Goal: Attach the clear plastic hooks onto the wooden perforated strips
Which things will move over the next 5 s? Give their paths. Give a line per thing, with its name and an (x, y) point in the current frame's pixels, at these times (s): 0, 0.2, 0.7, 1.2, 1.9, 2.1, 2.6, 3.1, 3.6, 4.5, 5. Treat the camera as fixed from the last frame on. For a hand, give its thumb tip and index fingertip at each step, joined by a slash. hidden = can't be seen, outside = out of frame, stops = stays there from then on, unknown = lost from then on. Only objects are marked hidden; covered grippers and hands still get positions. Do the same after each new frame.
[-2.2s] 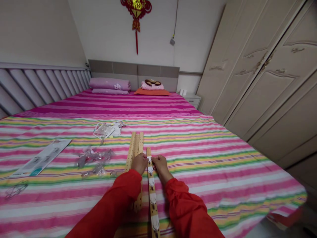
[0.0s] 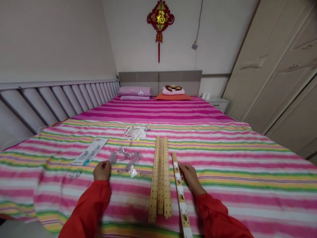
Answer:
clear plastic hook: (111, 161) (108, 164) (108, 162) (121, 152) hidden hidden hidden hidden hidden hidden hidden
clear plastic hook: hidden hidden hidden hidden hidden hidden hidden hidden (141, 173) (143, 169) (149, 172)
left hand: (110, 162)/(110, 163) (107, 163)/(107, 165) (103, 162)/(103, 163) (119, 152)/(120, 148) (128, 171)/(128, 163) (132, 176)/(135, 166) (130, 172)/(130, 167) (140, 174)/(141, 166) (142, 173)/(142, 171) (142, 170)/(140, 172) (147, 172)/(145, 174)

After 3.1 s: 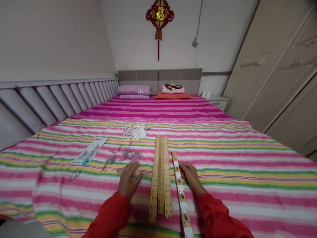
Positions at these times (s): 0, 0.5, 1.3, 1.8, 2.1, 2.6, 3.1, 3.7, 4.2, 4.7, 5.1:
clear plastic hook: hidden (141, 172) (143, 168) (150, 171) (140, 168) (111, 159) (101, 162) (102, 167) stops
clear plastic hook: hidden hidden hidden hidden hidden hidden hidden (136, 169) (143, 164) (174, 164) (178, 161)
left hand: (141, 173)/(141, 165) (142, 172)/(142, 170) (142, 169)/(140, 171) (147, 171)/(146, 173) (141, 169)/(140, 170) (113, 159)/(111, 156) (100, 158)/(99, 157) (136, 168)/(135, 163) (144, 164)/(142, 164) (173, 160)/(169, 160) (177, 158)/(174, 162)
right hand: (179, 161)/(182, 169) (180, 161)/(182, 169) (180, 161)/(182, 169) (181, 163)/(182, 168) (181, 164)/(182, 169) (181, 163)/(182, 169) (181, 163)/(182, 169) (181, 163)/(182, 168) (182, 162)/(183, 167) (173, 167)/(176, 163) (179, 159)/(179, 162)

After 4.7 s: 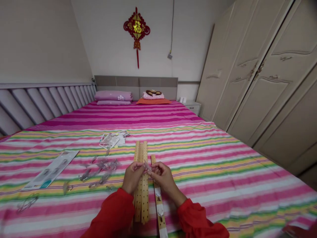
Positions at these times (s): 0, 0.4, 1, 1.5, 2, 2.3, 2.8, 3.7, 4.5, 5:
wooden strip with white hooks: (158, 197) (158, 197) (158, 197) (158, 197) (158, 197) (158, 197) (158, 197) (158, 197) (161, 202) (163, 206)
clear plastic hook: (148, 169) (153, 165) (153, 158) (154, 159) (154, 161) (154, 161) (154, 161) (154, 161) (155, 163) (156, 164)
left hand: (148, 164)/(144, 166) (152, 162)/(150, 167) (153, 155)/(150, 156) (151, 159)/(150, 158) (151, 159)/(151, 159) (150, 160)/(152, 159) (151, 161)/(152, 159) (143, 167)/(143, 164) (117, 193)/(119, 191) (117, 194)/(120, 191)
right hand: (148, 172)/(152, 168) (154, 163)/(155, 166) (155, 155)/(157, 157) (156, 158)/(158, 160) (156, 158)/(157, 160) (156, 158)/(158, 161) (156, 161)/(157, 161) (163, 169)/(164, 173) unknown

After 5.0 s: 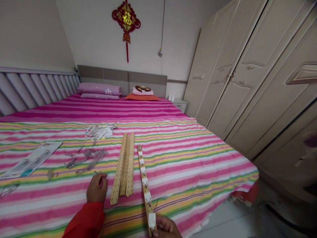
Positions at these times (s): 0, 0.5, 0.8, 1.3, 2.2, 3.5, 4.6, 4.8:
wooden strip with white hooks: (146, 183) (167, 153) (178, 147) (179, 150) stops
perforated wooden strip: (131, 162) (131, 162) (131, 162) (131, 162) (131, 162) (130, 164) (139, 165) (140, 163)
clear plastic hook: (140, 149) (163, 129) (175, 127) (173, 130) (172, 130) (169, 132) stops
left hand: (104, 178)/(106, 175) (105, 178)/(106, 176) (105, 178)/(106, 176) (105, 178)/(106, 176) (106, 178)/(106, 176) (103, 179)/(107, 178) (97, 172)/(93, 172) (99, 170)/(97, 171)
right hand: (155, 231)/(150, 220) (174, 181)/(173, 175) (183, 169)/(183, 166) (187, 169)/(188, 168) (186, 165)/(185, 165) (128, 184)/(131, 192) (146, 186)/(146, 197) (149, 185)/(149, 191)

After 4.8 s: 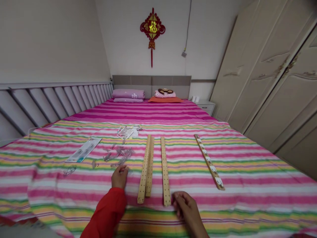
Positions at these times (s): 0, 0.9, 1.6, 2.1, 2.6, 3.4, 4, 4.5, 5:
clear plastic hook: (125, 168) (159, 183) (166, 185) (167, 189) (167, 192) stops
left hand: (128, 166)/(126, 167) (160, 181)/(157, 185) (164, 184)/(163, 185) (165, 188)/(163, 189) (165, 189)/(164, 191) (163, 184)/(163, 187) (164, 181)/(164, 185) (166, 188)/(164, 186) (122, 159)/(120, 159)
right hand: (175, 192)/(174, 198) (163, 185)/(165, 181) (172, 184)/(171, 186) (171, 187)/(172, 190) (171, 190)/(171, 193) (171, 189)/(172, 197) (170, 193)/(171, 197) (174, 190)/(175, 199) (170, 180)/(170, 184)

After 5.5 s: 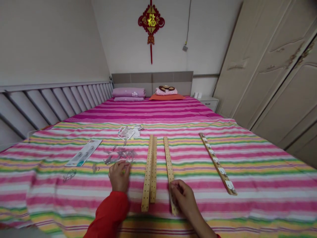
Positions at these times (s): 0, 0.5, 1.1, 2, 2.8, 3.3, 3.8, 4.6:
clear plastic hook: (127, 165) (154, 177) (168, 181) (176, 184) (173, 176) stops
left hand: (129, 164)/(129, 164) (151, 181)/(150, 179) (165, 185)/(162, 187) (175, 199)/(178, 199) (172, 173)/(170, 171) (170, 173)/(169, 172) (168, 174)/(168, 172) (168, 176)/(167, 172)
right hand: (170, 183)/(171, 188) (166, 185)/(166, 186) (184, 184)/(182, 184) (181, 183)/(179, 187) (176, 173)/(177, 174) (174, 173)/(176, 174) stops

